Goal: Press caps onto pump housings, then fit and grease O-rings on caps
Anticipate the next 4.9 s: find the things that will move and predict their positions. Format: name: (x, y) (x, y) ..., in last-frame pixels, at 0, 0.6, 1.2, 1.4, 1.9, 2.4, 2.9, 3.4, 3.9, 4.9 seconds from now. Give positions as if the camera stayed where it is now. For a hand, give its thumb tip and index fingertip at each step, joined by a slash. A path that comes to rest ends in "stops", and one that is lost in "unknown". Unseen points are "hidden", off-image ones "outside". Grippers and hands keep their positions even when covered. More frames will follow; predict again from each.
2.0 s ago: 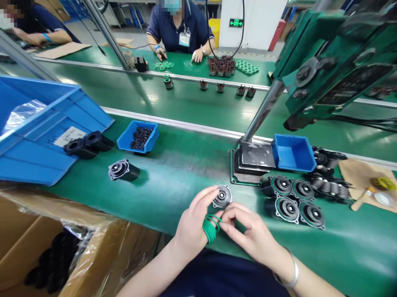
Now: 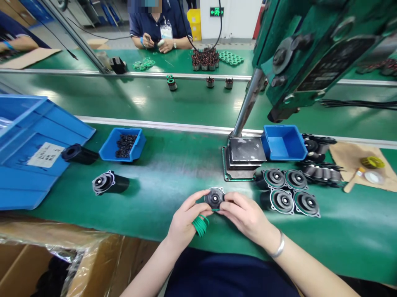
black pump housing with cap: (215, 199) (246, 193) (257, 189) stops
black pump housing with cap: (107, 182) (107, 182) (107, 182) (107, 182) (107, 182) (113, 183) (201, 203) (203, 199) (203, 199) (212, 210)
bunch of green O-rings: (200, 224) (234, 210) (243, 205) (247, 204) (185, 200) (123, 199) (192, 245) (178, 229) (179, 220) (190, 228)
green O-ring: hidden hidden hidden hidden hidden hidden (197, 236) (226, 200) (227, 197) (213, 211)
left hand: (207, 212)/(211, 212) (245, 203)/(244, 182) (254, 198)/(255, 181) (256, 198)/(258, 179) (194, 186)/(185, 167) (125, 182)/(117, 173) (199, 223)/(193, 199) (195, 212)/(186, 192) (196, 208)/(194, 181) (203, 213)/(207, 212)
right hand: (223, 211)/(221, 208) (275, 211)/(278, 201) (273, 187)/(271, 171) (278, 194)/(275, 177) unknown

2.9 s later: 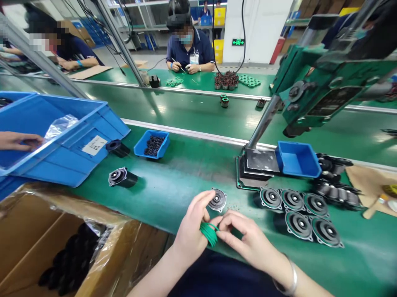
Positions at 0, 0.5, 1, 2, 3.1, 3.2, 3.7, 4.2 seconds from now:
black pump housing with cap: (216, 200) (218, 198) (218, 198) (226, 208) (225, 208) (226, 208) (226, 208) (237, 212)
bunch of green O-rings: (208, 233) (195, 220) (195, 213) (207, 219) (203, 218) (203, 218) (204, 228) (224, 232)
green O-ring: (213, 227) (240, 199) (242, 198) (227, 209) (225, 213) (225, 212) (226, 216) hidden
left hand: (214, 217)/(212, 194) (211, 207)/(205, 188) (211, 206)/(211, 181) (219, 208)/(222, 209) (208, 207)/(220, 209) (210, 207)/(220, 208) (216, 217)/(218, 216) (239, 226)/(237, 204)
right hand: (221, 233)/(224, 235) (247, 207)/(249, 213) (248, 207)/(249, 209) (238, 215)/(237, 212) (235, 221)/(233, 213) (235, 221)/(233, 213) (236, 220)/(234, 217) (291, 218)/(298, 216)

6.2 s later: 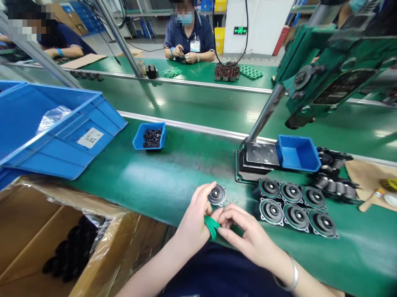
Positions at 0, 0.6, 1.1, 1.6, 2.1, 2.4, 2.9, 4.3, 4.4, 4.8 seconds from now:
black pump housing with cap: (216, 195) (213, 194) (212, 196) (212, 194) (213, 196) (214, 197) (232, 192) (251, 188) stops
black pump housing with cap: hidden hidden hidden hidden hidden hidden hidden hidden (165, 187) (161, 180)
bunch of green O-rings: (212, 227) (185, 240) (198, 211) (192, 206) (192, 211) (195, 217) (220, 208) (213, 244) (212, 248) (158, 199)
green O-ring: hidden (210, 221) (213, 194) (213, 193) (213, 200) (213, 206) hidden hidden hidden hidden
green O-ring: hidden hidden hidden hidden hidden hidden hidden (243, 226) (234, 225) (227, 214)
left hand: (216, 210)/(214, 185) (195, 222)/(206, 214) (214, 210)/(212, 183) (204, 198)/(207, 198) (205, 207)/(208, 200) (206, 209)/(208, 207) (231, 204)/(233, 182) unknown
right hand: (223, 229)/(223, 227) (219, 222)/(225, 226) (221, 199)/(221, 198) (220, 203)/(220, 197) (219, 209)/(220, 201) (221, 211)/(219, 208) (233, 242)/(225, 236) (247, 236)/(250, 239) (248, 231)/(252, 238) (237, 225)/(238, 231)

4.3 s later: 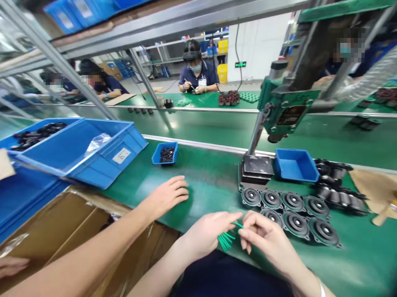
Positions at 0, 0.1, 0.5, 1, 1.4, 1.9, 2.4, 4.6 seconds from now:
black pump housing with cap: hidden (175, 191) (172, 187) (214, 211) (215, 210) (217, 213) (222, 212) (246, 215)
bunch of green O-rings: (213, 240) (212, 243) (169, 204) (200, 227) (198, 223) (198, 232) (211, 234) (224, 205)
green O-ring: (238, 224) (230, 223) (225, 215) (214, 207) (218, 214) (217, 222) hidden hidden
wooden-handled grease brush: (385, 214) (385, 214) (385, 214) (385, 214) (385, 214) (385, 214) (385, 214) outside
right hand: (239, 231)/(245, 237) (240, 226)/(245, 235) (233, 224)/(235, 230) (222, 212)/(221, 211) (223, 219)/(226, 216) (224, 227)/(225, 223) (238, 241)/(231, 238) outside

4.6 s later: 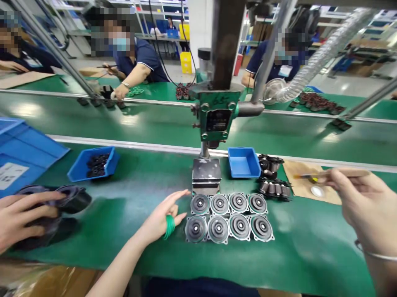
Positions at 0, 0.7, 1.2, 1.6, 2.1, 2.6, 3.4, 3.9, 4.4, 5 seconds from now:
bunch of green O-rings: (169, 226) (182, 219) (182, 219) (182, 219) (183, 220) (182, 221) (167, 259) (178, 255) stops
wooden-handled grease brush: (329, 174) (206, 187) (206, 187) (216, 196) (219, 204) (191, 214) (203, 213) (195, 211) (217, 229) (186, 230)
left hand: (183, 213)/(187, 192) (196, 219)/(201, 195) (195, 219)/(200, 193) (194, 219)/(200, 192) (193, 218)/(200, 192) (193, 218)/(200, 192) (187, 256)/(185, 216) (197, 251)/(187, 217) (196, 248)/(187, 218) (193, 246)/(190, 219)
right hand: (332, 177)/(328, 174) (204, 184)/(203, 186) (201, 188)/(200, 190) (208, 197)/(206, 196) (204, 207)/(204, 202) (189, 235)/(185, 230) (200, 215)/(195, 212) (190, 214)/(187, 214) (207, 233)/(204, 230) (183, 251)/(178, 243)

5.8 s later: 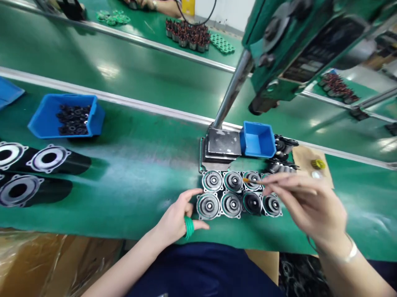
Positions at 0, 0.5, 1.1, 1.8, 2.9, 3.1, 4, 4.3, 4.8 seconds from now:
bunch of green O-rings: (189, 228) (217, 197) (220, 196) (218, 199) (217, 221) (220, 229) (222, 229) (223, 230) hidden
wooden-handled grease brush: (280, 186) (255, 170) (257, 162) (260, 178) (268, 195) (251, 187) (264, 223) (238, 210) (233, 203)
left hand: (206, 224)/(198, 192) (224, 188)/(233, 155) (223, 189)/(232, 150) (223, 188)/(235, 153) (226, 207)/(237, 164) (222, 214)/(234, 174) (222, 212)/(236, 175) (216, 208)/(236, 174) (213, 208)/(235, 174)
right hand: (276, 195)/(275, 189) (252, 177)/(250, 174) (255, 168)/(252, 166) (252, 183)/(256, 180) (265, 199)/(267, 195) (248, 193)/(247, 190) (253, 227)/(261, 224) (242, 221)/(243, 220) (241, 228)/(233, 225)

